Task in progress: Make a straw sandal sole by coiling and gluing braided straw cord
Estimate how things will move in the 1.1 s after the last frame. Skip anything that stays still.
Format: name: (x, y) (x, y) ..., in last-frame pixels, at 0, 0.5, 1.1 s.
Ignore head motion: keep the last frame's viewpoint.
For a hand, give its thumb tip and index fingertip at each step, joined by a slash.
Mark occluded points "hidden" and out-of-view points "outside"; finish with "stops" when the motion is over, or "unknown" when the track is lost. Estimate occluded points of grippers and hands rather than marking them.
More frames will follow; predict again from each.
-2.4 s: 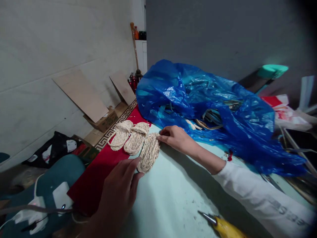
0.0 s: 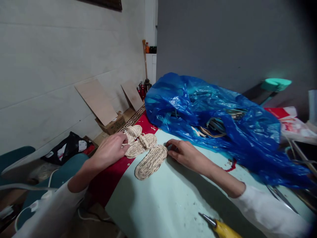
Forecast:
coiled straw sole: (151, 162) (149, 164) (150, 173)
pair of small straw sandals: (136, 141) (135, 140) (123, 141)
left hand: (128, 144)/(126, 145) (125, 141)/(124, 143) (111, 138)/(110, 141)
right hand: (165, 151)/(166, 148) (162, 152)/(165, 150) (150, 136)/(152, 132)

